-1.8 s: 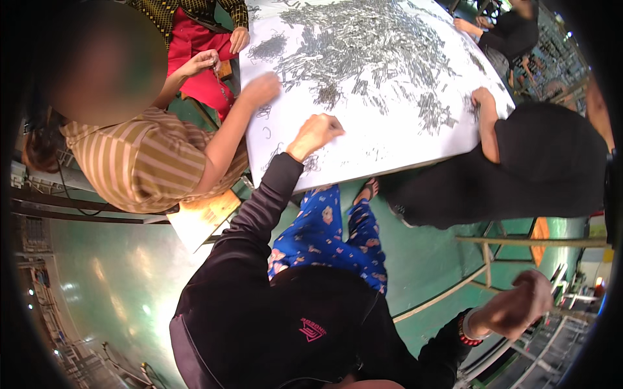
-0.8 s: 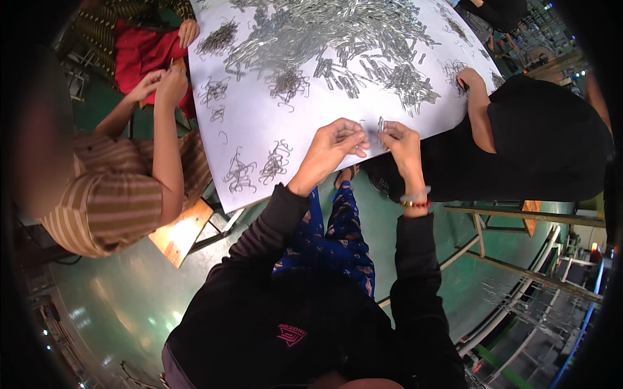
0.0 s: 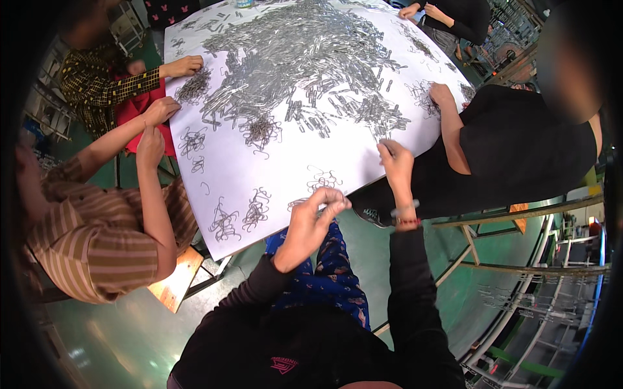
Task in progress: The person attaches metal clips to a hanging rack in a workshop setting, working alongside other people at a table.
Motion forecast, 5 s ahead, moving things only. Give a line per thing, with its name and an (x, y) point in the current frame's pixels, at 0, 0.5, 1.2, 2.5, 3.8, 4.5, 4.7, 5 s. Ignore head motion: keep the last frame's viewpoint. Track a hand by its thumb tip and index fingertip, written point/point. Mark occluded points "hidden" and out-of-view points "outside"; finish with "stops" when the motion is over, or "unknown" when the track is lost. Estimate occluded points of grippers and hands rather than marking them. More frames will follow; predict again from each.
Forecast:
chain of metal clips and wire hooks: (347, 200) (357, 195) (378, 205) (375, 228) (385, 223) (389, 239) (395, 243) (390, 245)
left hand: (339, 204)/(341, 202) (351, 198)/(349, 196) (332, 186)/(325, 173) (375, 223)/(373, 221) (372, 232)/(371, 226) (261, 153)/(260, 151) (286, 163)/(285, 158) (318, 168)/(313, 165)
right hand: (380, 146)/(381, 144) (364, 164)/(363, 159) (379, 208)/(382, 202) (367, 239)/(374, 233) (389, 219)/(391, 211) (392, 239)/(398, 236) (398, 242)/(405, 239) (396, 244)/(402, 240)

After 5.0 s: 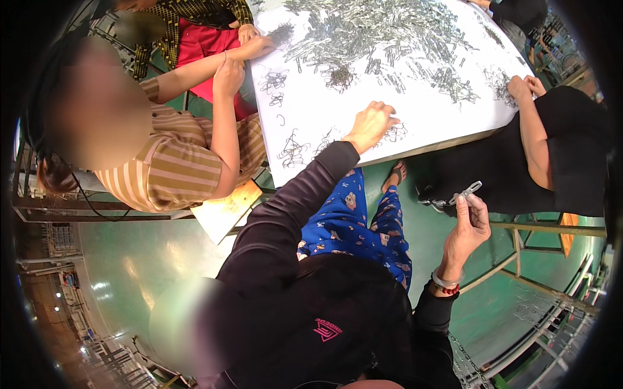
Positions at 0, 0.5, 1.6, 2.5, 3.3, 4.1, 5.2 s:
chain of metal clips and wire hooks: (454, 198) (459, 195) (461, 202) (443, 192) (436, 183) (462, 179) (440, 178)
left hand: (393, 120)/(389, 117) (336, 87)/(334, 86) (370, 71)/(366, 69) (448, 185)/(450, 183) (434, 183)/(435, 182) (451, 192)/(451, 188) (329, 97)/(326, 89)
right hand: (459, 198)/(466, 195) (461, 196)/(466, 194) (458, 205)/(464, 203) (473, 197)/(472, 185) (456, 108)/(455, 107) (467, 181)/(473, 171) (439, 181)/(445, 174)

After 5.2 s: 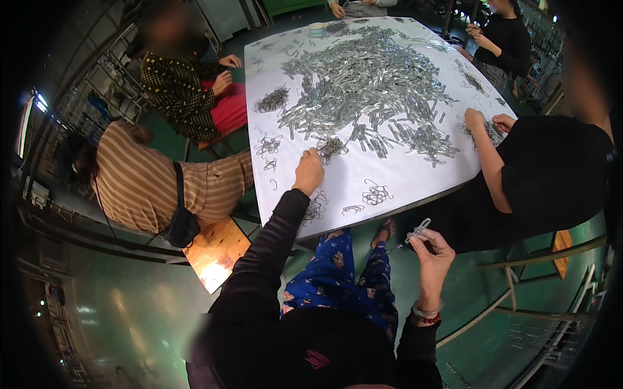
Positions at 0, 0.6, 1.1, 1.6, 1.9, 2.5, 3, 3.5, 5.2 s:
chain of metal clips and wire hooks: (413, 234) (411, 225) (404, 224) (403, 232) (409, 235) (424, 219) (412, 235) (413, 245) (421, 247)
left hand: (316, 162)/(314, 154) (330, 134)/(331, 133) (405, 218)/(408, 217) (397, 229)/(400, 227) (405, 233)/(406, 231) (414, 229)/(414, 221) (376, 202)/(374, 190) (323, 155)/(321, 153) (343, 120)/(344, 118)
right hand: (412, 237)/(418, 230) (409, 229)/(416, 217) (399, 232)/(407, 220) (436, 194)/(435, 187) (438, 168)/(435, 163) (430, 217)/(433, 208) (420, 234)/(429, 229) (418, 244)/(425, 240) (428, 247)/(436, 242)

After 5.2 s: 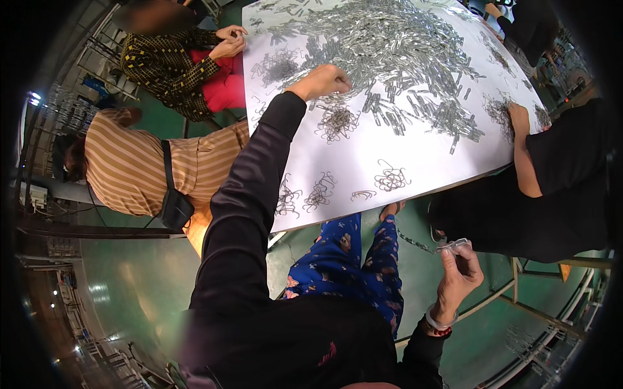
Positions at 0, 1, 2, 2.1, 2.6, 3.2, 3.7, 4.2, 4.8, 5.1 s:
chain of metal clips and wire hooks: (435, 249) (436, 237) (424, 247) (423, 247) (424, 240) (414, 238) (409, 234) (422, 225) (418, 238) (425, 226)
left hand: (352, 89)/(353, 87) (329, 109)/(330, 106) (423, 245)/(426, 239) (423, 242)/(426, 237) (422, 232)/(421, 232) (409, 233)/(409, 232) (413, 224)/(413, 222) (406, 231)/(407, 226) (356, 133)/(356, 129) (371, 137)/(370, 133)
right hand: (442, 249)/(452, 246) (430, 245)/(438, 240) (418, 244)/(425, 238) (417, 245)/(425, 239) (467, 173)/(468, 164) (434, 124)/(435, 121) (435, 209)/(434, 199) (430, 232)/(437, 220) (426, 239)/(434, 235) (431, 226)/(441, 214)

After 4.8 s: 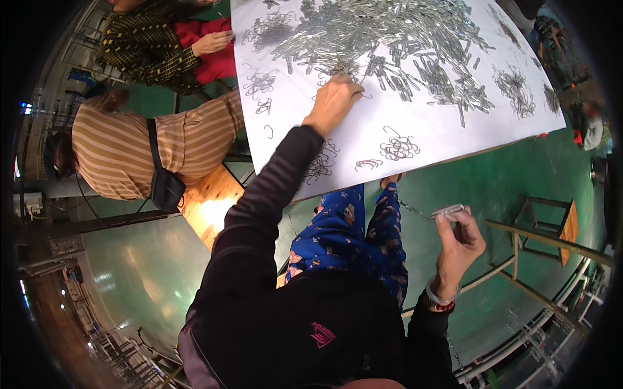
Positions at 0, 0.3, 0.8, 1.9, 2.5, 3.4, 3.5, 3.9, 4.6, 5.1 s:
chain of metal clips and wire hooks: (430, 214) (437, 201) (451, 200) (428, 211) (466, 209) (430, 220) (426, 217) (420, 219) (476, 212) (488, 240)
left hand: (358, 96)/(358, 92) (376, 100)/(375, 96) (459, 194)/(458, 186) (429, 210)/(430, 207) (452, 218)/(451, 211) (363, 81)/(356, 81) (362, 83)/(358, 83) (363, 76)/(359, 74) (468, 209)/(466, 199) (529, 205)/(522, 189)
right hand: (438, 216)/(447, 212) (443, 201)/(455, 189) (443, 205)/(455, 191) (454, 132)/(458, 125) (475, 208)/(480, 195) (434, 219)/(443, 213) (431, 217)/(440, 211) (432, 218)/(444, 207) (460, 221)/(482, 205) (501, 219)/(532, 206)

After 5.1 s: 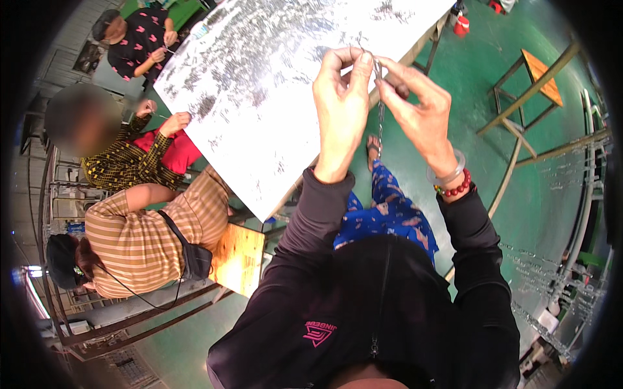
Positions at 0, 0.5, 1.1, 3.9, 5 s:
chain of metal clips and wire hooks: (381, 102) (380, 57) (424, 13) hidden hidden
left hand: (368, 59)/(365, 59) (369, 38)/(366, 37) (426, 18)/(421, 10) (338, 169)/(327, 169) (276, 125)/(275, 127)
right hand: (382, 86)/(379, 58) (389, 65)/(387, 34) (426, 61)/(433, 23) unknown

